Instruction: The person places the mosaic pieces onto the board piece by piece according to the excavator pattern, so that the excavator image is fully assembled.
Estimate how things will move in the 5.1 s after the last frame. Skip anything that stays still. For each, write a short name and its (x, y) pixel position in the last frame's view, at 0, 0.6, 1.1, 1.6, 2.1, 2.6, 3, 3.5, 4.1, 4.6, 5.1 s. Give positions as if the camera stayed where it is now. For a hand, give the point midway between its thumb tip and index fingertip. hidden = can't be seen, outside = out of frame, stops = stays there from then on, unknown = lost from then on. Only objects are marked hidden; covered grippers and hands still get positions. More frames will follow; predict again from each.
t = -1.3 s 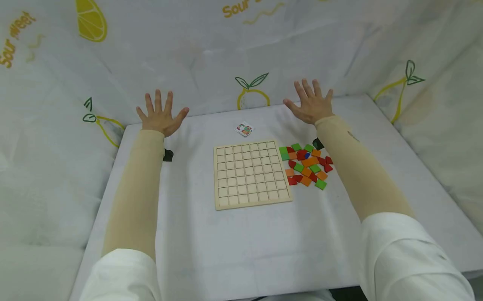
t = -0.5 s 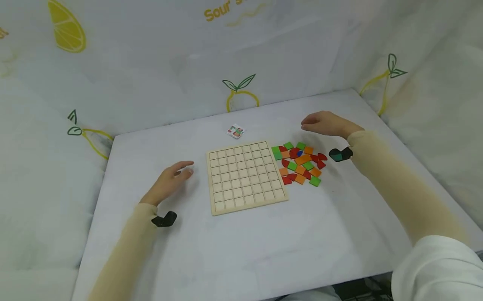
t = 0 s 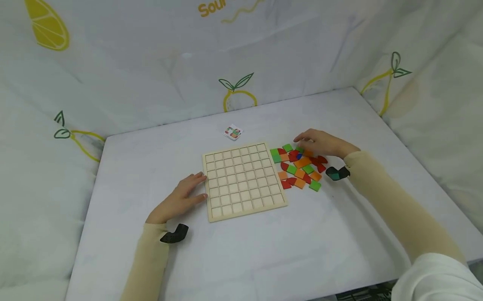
red quarter-circle tile: (293, 156) (293, 156) (293, 155) (293, 148) (276, 140) (259, 144) (254, 148) (253, 154) stops
left hand: (211, 187) (217, 200) stops
right hand: (303, 144) (304, 146) (300, 154) (299, 150) (284, 139) (268, 142) (262, 147) (261, 152) (261, 154) (261, 154) (267, 145)

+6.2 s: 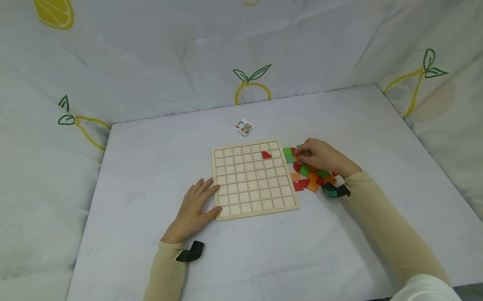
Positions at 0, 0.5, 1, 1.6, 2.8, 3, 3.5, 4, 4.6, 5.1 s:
orange square tile: (297, 155) (298, 154) (297, 150) (297, 154) (262, 148) (259, 150) (256, 155) stops
right hand: (302, 158) (301, 158) (303, 154) (302, 156) (267, 148) (263, 151) (261, 156) (260, 157) (263, 156) (279, 151)

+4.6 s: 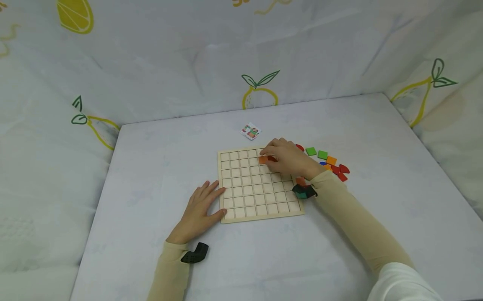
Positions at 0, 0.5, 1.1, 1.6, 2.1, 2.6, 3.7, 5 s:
red quarter-circle tile: (302, 172) (302, 172) (302, 172) (302, 172) (304, 170) (302, 164) (258, 152) (254, 163)
right hand: (269, 160) (285, 156) (303, 157) (306, 169) (307, 171) (307, 169) (264, 151) (258, 161)

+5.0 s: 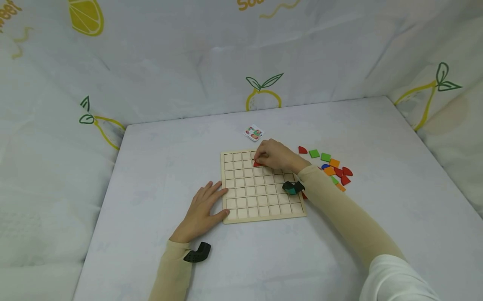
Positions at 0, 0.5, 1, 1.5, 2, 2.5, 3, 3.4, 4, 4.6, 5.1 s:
green square tile: (314, 154) (314, 154) (314, 154) (314, 154) (315, 153) (315, 153) (308, 151) (296, 154) (281, 163) (280, 167) (278, 170)
right hand: (261, 162) (270, 152) (303, 145) (317, 151) (317, 155) (316, 156) (309, 156) (297, 158) (284, 168) (281, 171) (280, 173)

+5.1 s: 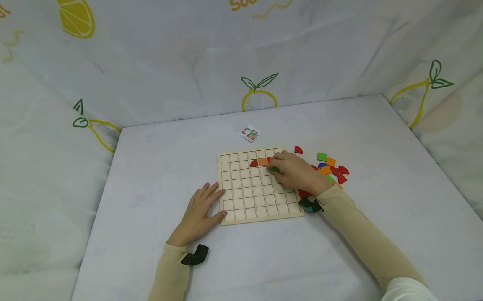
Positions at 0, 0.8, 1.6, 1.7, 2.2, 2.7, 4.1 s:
green square tile: hidden hidden (293, 158) (293, 158) (296, 156) (292, 159) (275, 178)
right hand: (277, 173) (286, 167) (300, 158) (299, 159) (299, 158) (294, 162) (278, 179)

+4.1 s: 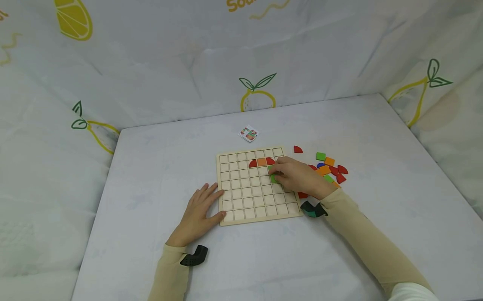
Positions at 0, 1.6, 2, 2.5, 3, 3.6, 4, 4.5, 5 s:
mint green square tile: hidden (295, 164) (291, 157) (271, 171) (265, 179) stops
right hand: (277, 178) (301, 165) (295, 159) (275, 173) (269, 181) (268, 182) (273, 175) (296, 171) (301, 181)

